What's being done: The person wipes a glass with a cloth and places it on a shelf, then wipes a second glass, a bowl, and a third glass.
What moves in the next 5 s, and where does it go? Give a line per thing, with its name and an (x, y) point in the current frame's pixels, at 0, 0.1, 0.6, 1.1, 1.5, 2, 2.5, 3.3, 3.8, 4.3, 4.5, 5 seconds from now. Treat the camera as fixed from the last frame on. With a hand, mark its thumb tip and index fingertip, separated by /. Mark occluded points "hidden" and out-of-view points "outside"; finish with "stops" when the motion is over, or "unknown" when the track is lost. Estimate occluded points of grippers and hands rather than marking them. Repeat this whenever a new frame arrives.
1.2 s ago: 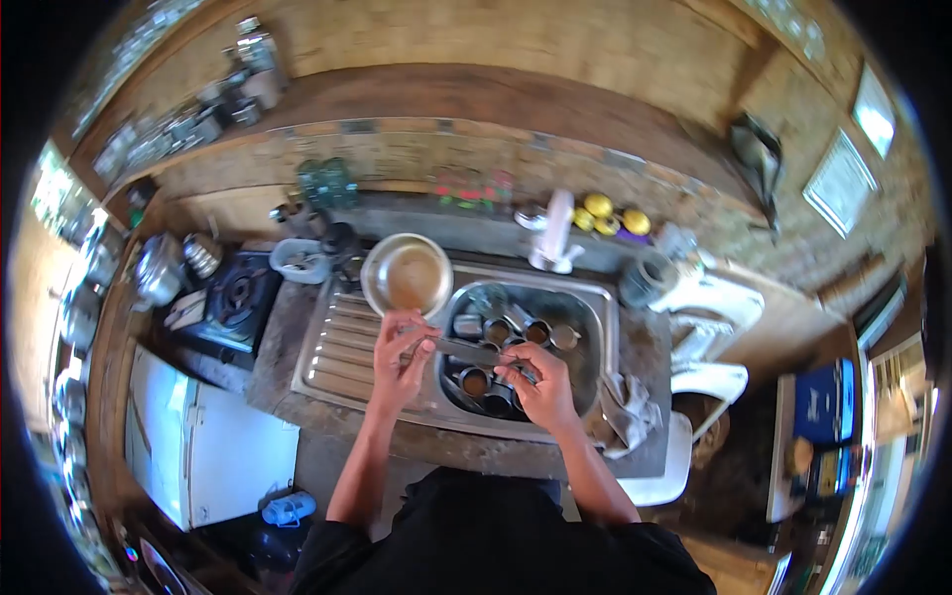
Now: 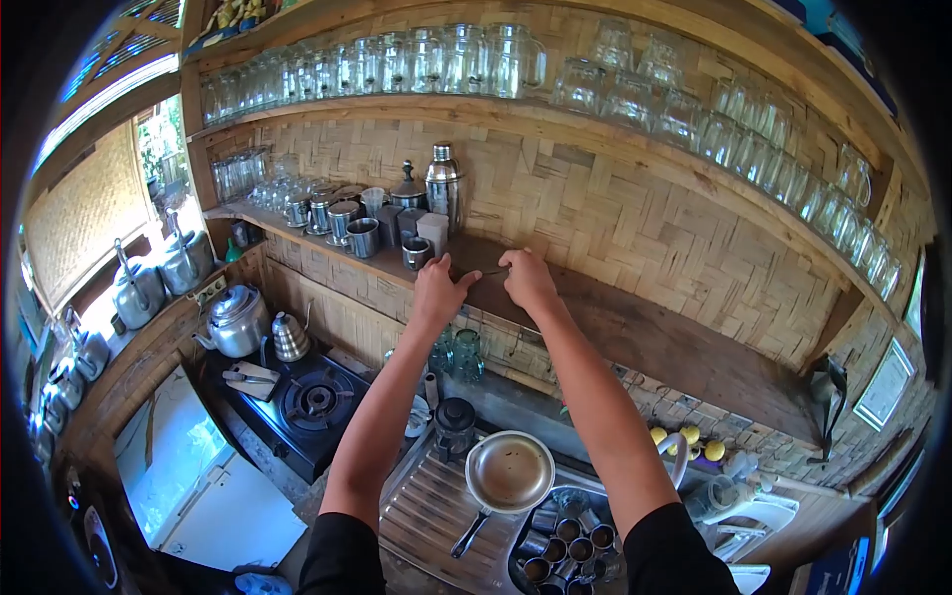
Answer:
clear glass saucer: hidden hidden hidden hidden (536, 583) (567, 575) (619, 581) (621, 593) (622, 587) (624, 580) stops
light grey cloth: outside outside outside outside outside outside outside outside (630, 587) outside (612, 591) (614, 594)
left hand: (476, 274)/(449, 258) (478, 274)/(451, 256) (522, 543)/(527, 540) outside/(573, 593) (530, 584)/(540, 570) (545, 579)/(534, 564) (607, 559)/(618, 563) (616, 566)/(632, 579) (607, 564)/(634, 569) (603, 565)/(627, 567) (600, 551)/(632, 557) (604, 554)/(628, 562)
right hand: (511, 275)/(505, 262) (514, 277)/(510, 254) (552, 573)/(547, 564) outside (540, 593)/(542, 585) (581, 589)/(577, 585) outside outside outside/(622, 585) outside/(625, 574) outside/(602, 581) outside/(602, 583)

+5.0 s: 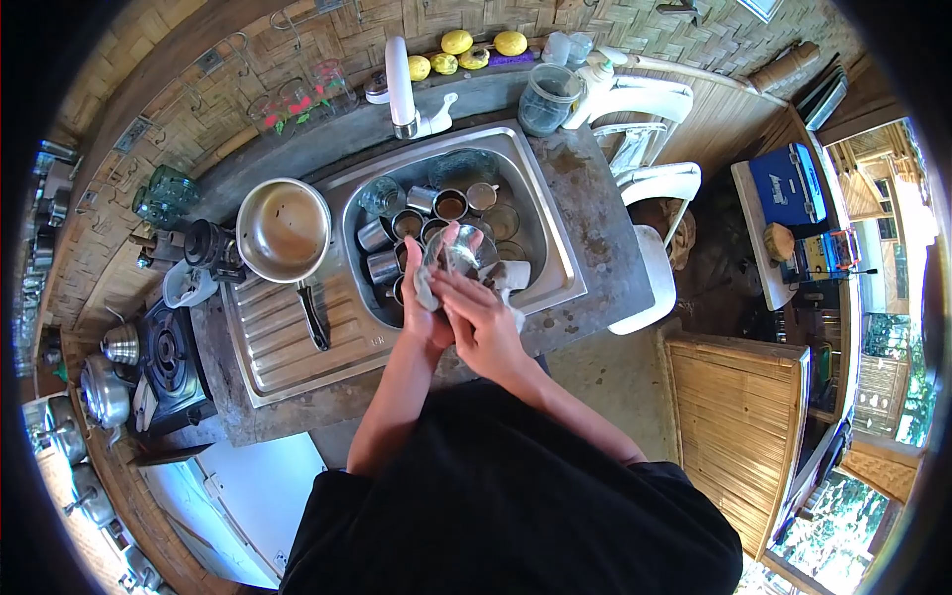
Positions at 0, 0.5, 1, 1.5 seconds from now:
clear glass saucer: (461, 259) (471, 307) (484, 264) hidden
light grey cloth: (469, 284) (500, 262) (475, 281) (492, 258)
left hand: (408, 243)/(463, 228) (436, 255)/(489, 245) (432, 247)/(470, 230) (421, 242)/(485, 227)
right hand: (452, 306)/(435, 283) (487, 280)/(476, 251) (478, 298)/(483, 259) (462, 296)/(480, 242)

